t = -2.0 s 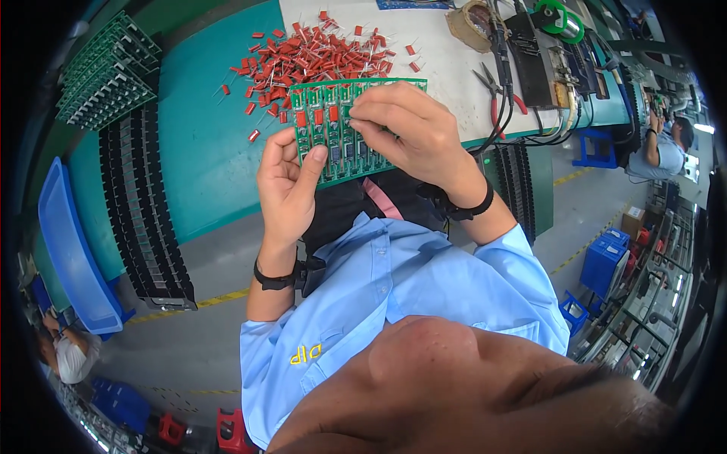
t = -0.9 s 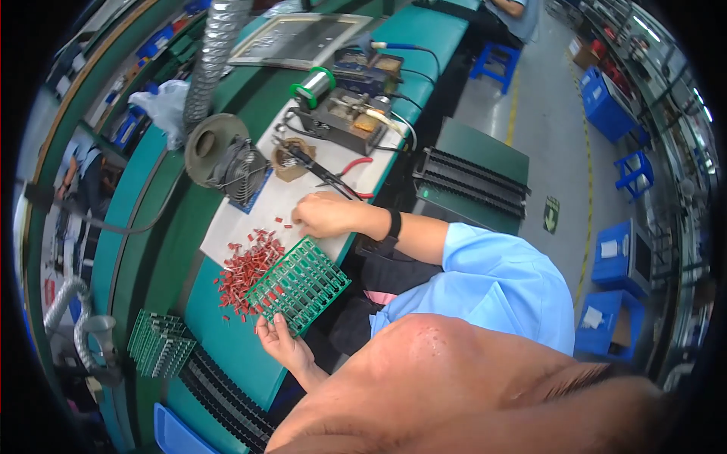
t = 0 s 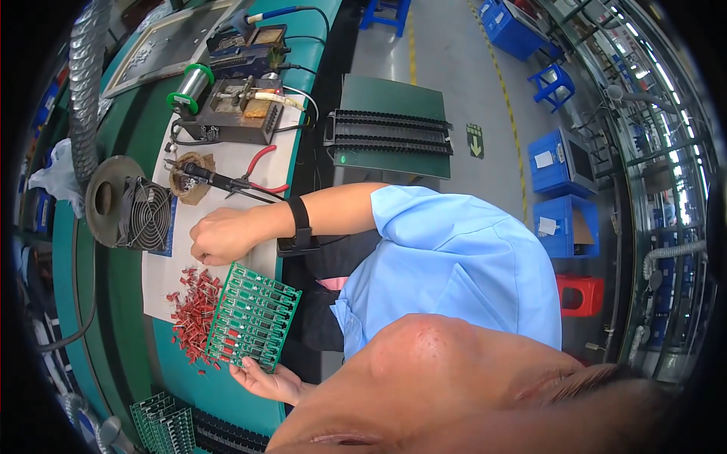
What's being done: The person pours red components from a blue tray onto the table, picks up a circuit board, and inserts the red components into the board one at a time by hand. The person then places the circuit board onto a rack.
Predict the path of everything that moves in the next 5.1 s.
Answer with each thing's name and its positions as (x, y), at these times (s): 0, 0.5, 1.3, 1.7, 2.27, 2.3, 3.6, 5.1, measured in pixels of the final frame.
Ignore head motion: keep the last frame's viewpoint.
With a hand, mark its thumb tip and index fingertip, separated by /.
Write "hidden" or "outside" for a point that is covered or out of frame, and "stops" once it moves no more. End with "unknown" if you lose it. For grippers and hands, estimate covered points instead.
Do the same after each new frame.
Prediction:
green circuit board: (252, 318) (249, 318) (247, 317) (247, 317) (248, 318) (248, 318) (245, 319) (267, 315)
red capacitor: hidden (192, 253) (229, 312) (232, 313) (233, 313) (233, 313) (238, 312) (253, 312)
left hand: (243, 361)/(233, 353) (241, 363)/(230, 355) (253, 347)/(237, 346) (254, 347)/(238, 345) (255, 346)/(238, 345) (255, 346)/(238, 345) (254, 344)/(239, 340) (254, 353)/(240, 346)
right hand: (213, 265)/(208, 259) (217, 259)/(210, 255) (239, 308)/(229, 312) (240, 309)/(231, 312) (243, 307)/(234, 312) (243, 308)/(234, 313) (239, 309)/(211, 306) (223, 269)/(214, 264)

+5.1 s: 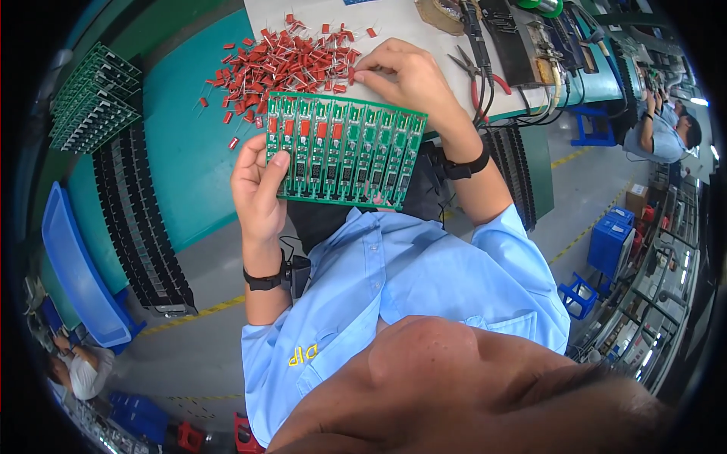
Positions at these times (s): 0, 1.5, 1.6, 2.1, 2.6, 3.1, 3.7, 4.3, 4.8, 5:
green circuit board: (343, 151) (331, 130) (331, 130) (332, 130) (334, 129) (338, 135) (333, 132) stops
red capacitor: (321, 129) (322, 114) (322, 114) (323, 115) (325, 115) (327, 118) (321, 116) stops
red capacitor: (337, 132) (337, 112) (337, 111) (338, 111) (339, 111) (340, 117) (336, 113) stops
red capacitor: (352, 75) (357, 113) (356, 113) (355, 113) (351, 113) (355, 116) (350, 111) stops
red capacitor: hidden hidden hidden hidden hidden hidden (391, 57) (378, 111) (368, 108) (368, 109)
left hand: (281, 155)/(278, 134) (292, 154)/(278, 131) (293, 154)/(278, 131) (295, 156)/(283, 132) (297, 155)/(284, 131) (293, 154)/(283, 131) stops
right hand: (365, 74)/(365, 61) (363, 119)/(361, 109) (363, 119)/(361, 109) (362, 120)/(360, 110) (361, 121)/(356, 107) (396, 54)/(396, 39) (403, 65)/(397, 54) (382, 118)/(377, 102) (375, 121)/(374, 112) (373, 122)/(373, 111)

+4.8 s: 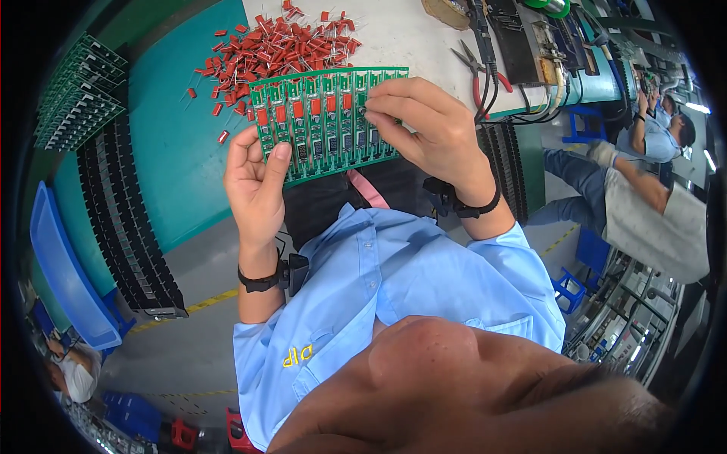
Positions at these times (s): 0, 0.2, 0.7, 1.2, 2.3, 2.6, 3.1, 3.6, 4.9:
green circuit board: (331, 123) (329, 123) (326, 125) (327, 124) (326, 138) (331, 155) (322, 155) (322, 125) (314, 118)
red capacitor: (316, 107) (314, 108) (310, 111) (286, 111) (305, 113) (315, 137) (307, 138) (316, 107) (302, 103)
red capacitor: (332, 103) (330, 105) (327, 107) (301, 109) (322, 114) (331, 137) (323, 139) (330, 108) (315, 100)
red capacitor: (348, 101) (346, 102) (343, 105) (317, 106) (339, 117) (346, 137) (339, 141) (343, 111) (331, 99)
red capacitor: (369, 102) (369, 103) (361, 106) (371, 108) (355, 120) (363, 139) (353, 142) (356, 114) (344, 98)
red capacitor: hidden hidden hidden hidden hidden hidden (347, 64) hidden (403, 73)
right hand: (375, 116)/(376, 106) (374, 116)/(375, 105) (368, 120)/(369, 109) (368, 124)/(378, 86) (360, 97)/(352, 81) (372, 105)/(362, 97) (357, 69)/(356, 55) (398, 43)/(397, 34) (405, 78)/(406, 66)

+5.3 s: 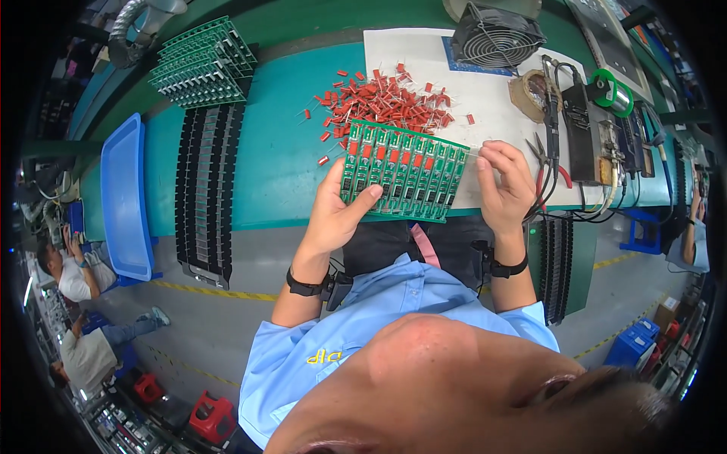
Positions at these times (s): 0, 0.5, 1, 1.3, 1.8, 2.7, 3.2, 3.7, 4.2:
red capacitor: (394, 157) (386, 152) (386, 155) (386, 155) (388, 157) (392, 161) (389, 156) (377, 153) (378, 153)
red capacitor: (406, 158) (400, 154) (399, 158) (400, 158) (402, 159) (406, 163) (402, 159) (390, 156) (391, 156)
red capacitor: (480, 154) (475, 176) (458, 174) (450, 172) (447, 173) (445, 171) (442, 169) (432, 166) (433, 165)
left hand: (379, 186)/(375, 155) (372, 183)/(364, 152) (371, 186)/(364, 155) (371, 186)/(364, 155) (373, 187)/(366, 155) (376, 190)/(371, 157) (370, 188)/(366, 152) (362, 184)/(355, 148) (363, 185)/(353, 149)
right hand: (483, 159)/(485, 149) (472, 180)/(484, 174) (456, 179)/(467, 176) (447, 177)/(459, 176) (445, 179)/(455, 177) (452, 172)/(461, 148) (479, 130)/(480, 113) (464, 122)/(466, 113) (467, 121)/(469, 113)

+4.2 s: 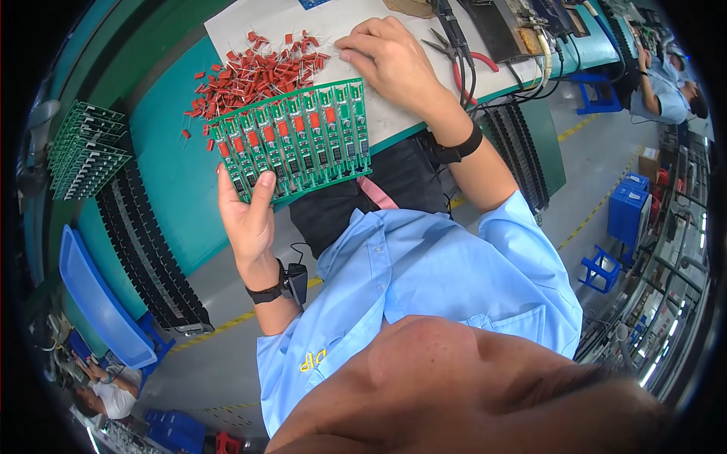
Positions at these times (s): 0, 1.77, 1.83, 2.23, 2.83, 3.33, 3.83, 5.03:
green circuit board: (294, 138) hidden (297, 141) (299, 142) (302, 151) (367, 123) (305, 130) (294, 129)
red capacitor: (268, 134) hidden (279, 132) (281, 132) (274, 139) (265, 95) (303, 101) (302, 101)
red capacitor: (283, 129) hidden (293, 127) (296, 127) (290, 135) (278, 100) (316, 112) (313, 114)
red capacitor: (299, 125) hidden (308, 122) (311, 122) (307, 133) (296, 107) (329, 123) (324, 126)
red capacitor: (315, 120) hidden (322, 117) (325, 118) (325, 132) (314, 114) (341, 133) (335, 136)
red capacitor: (331, 115) hidden (337, 113) (339, 114) (343, 129) (348, 136) (353, 142) (344, 148)
red capacitor: (342, 52) (357, 119) (357, 119) (356, 119) hidden hidden (372, 154) (353, 158)
right hand: (349, 53)/(348, 44) (368, 119)/(360, 112) (368, 120)/(359, 112) (367, 118)/(358, 111) (351, 124)/(336, 70) (392, 138)/(371, 87) (370, 147)/(356, 110) (369, 151)/(361, 125)

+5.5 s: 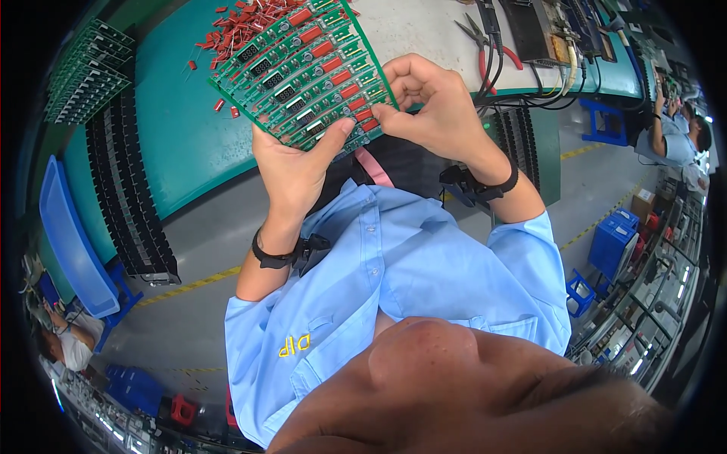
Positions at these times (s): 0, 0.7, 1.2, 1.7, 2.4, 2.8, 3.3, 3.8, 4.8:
green circuit board: (307, 75) (296, 87) (266, 87) (271, 69) (264, 68) (263, 69) (264, 69) (266, 68) (284, 76)
red capacitor: (323, 50) (300, 62) (259, 63) (265, 39) (255, 41) (251, 46) (254, 48) (257, 48) (286, 48)
red capacitor: (332, 65) (312, 75) (274, 70) (279, 44) (271, 47) (267, 50) (269, 52) (274, 52) (299, 57)
red capacitor: (341, 77) (321, 87) (290, 79) (294, 51) (287, 53) (284, 55) (287, 57) (291, 57) (312, 68)
red capacitor: (350, 91) (332, 100) (305, 88) (308, 58) (303, 58) (299, 60) (303, 61) (306, 62) (325, 80)
red capacitor: (357, 103) (341, 112) (319, 97) (323, 65) (317, 64) (315, 65) (318, 66) (321, 67) (339, 90)
red capacitor: (365, 115) (349, 123) (333, 106) (336, 73) (331, 70) (330, 70) (331, 72) (335, 72) (349, 101)
red capacitor: hidden hidden hidden (356, 21) (393, 47) (364, 82) (360, 83) (356, 80) (360, 111)
left hand: (351, 119)/(312, 86) (333, 132)/(294, 93) (286, 131)/(280, 100) (293, 99)/(289, 71) (290, 101)/(282, 73) (288, 103)/(281, 75) (291, 105)/(285, 80) (296, 106)/(290, 81) (297, 114)/(296, 84)
right hand: (378, 113)/(377, 87) (363, 124)/(361, 91) (375, 35)/(365, 11) (367, 27)/(365, 12) (390, 57)/(392, 38) (358, 90)/(359, 71) (356, 92)/(357, 73) (351, 93)/(354, 66) (373, 72)/(361, 61)

